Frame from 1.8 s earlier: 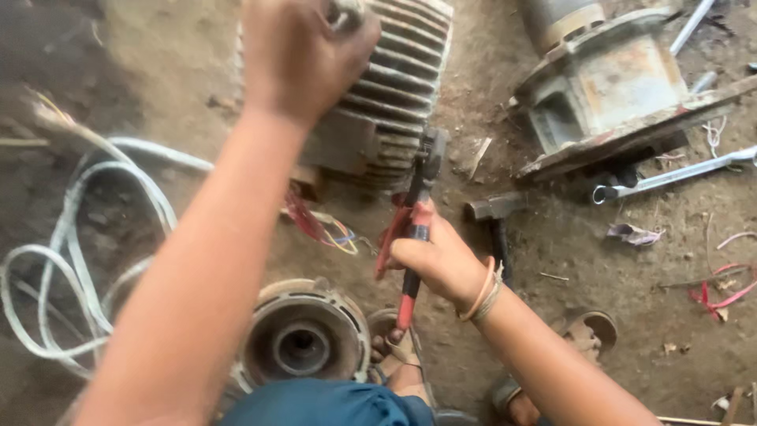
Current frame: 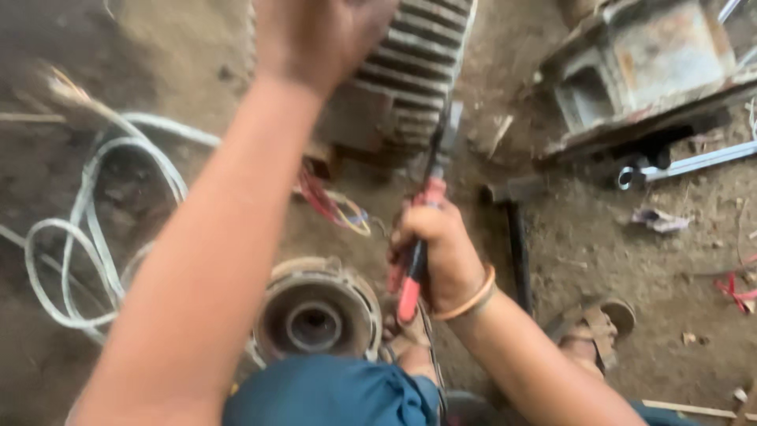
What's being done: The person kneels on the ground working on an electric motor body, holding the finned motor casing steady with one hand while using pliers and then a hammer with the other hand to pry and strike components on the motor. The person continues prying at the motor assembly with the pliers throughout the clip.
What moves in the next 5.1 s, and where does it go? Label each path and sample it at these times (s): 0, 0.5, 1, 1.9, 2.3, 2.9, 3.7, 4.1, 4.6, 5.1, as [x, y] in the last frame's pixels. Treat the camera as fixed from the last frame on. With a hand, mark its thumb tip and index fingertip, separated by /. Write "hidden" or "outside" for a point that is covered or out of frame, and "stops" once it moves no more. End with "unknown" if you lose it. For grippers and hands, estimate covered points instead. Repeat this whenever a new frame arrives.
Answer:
red and black handled pliers: [431, 204] [429, 205] [435, 208] [432, 200] [427, 184] [420, 187] [423, 207] [419, 206] [420, 207] [437, 211]
right hand: [409, 232]/[408, 224] [412, 239]/[414, 224] [413, 233]/[421, 219] [411, 225]/[408, 211] [412, 209]/[423, 185] [407, 200]/[408, 184] [406, 233]/[408, 218] [401, 232]/[404, 218] [401, 227]/[405, 217] [416, 234]/[415, 226]

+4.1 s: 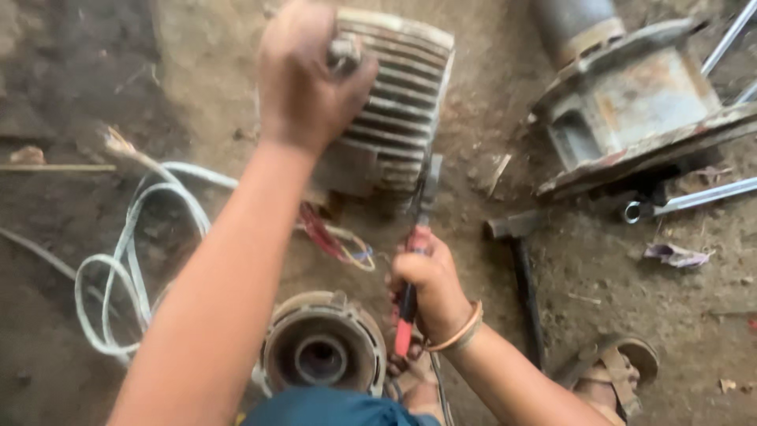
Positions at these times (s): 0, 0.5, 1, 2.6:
red and black handled pliers: [418, 241] [417, 243] [431, 247] [432, 227]
left hand: [365, 52]/[334, 46] [376, 50]/[339, 39] [374, 49]/[350, 42] unknown
right hand: [399, 266]/[404, 252] [399, 262]/[403, 251] [410, 269]/[410, 260] [413, 252]/[411, 223]

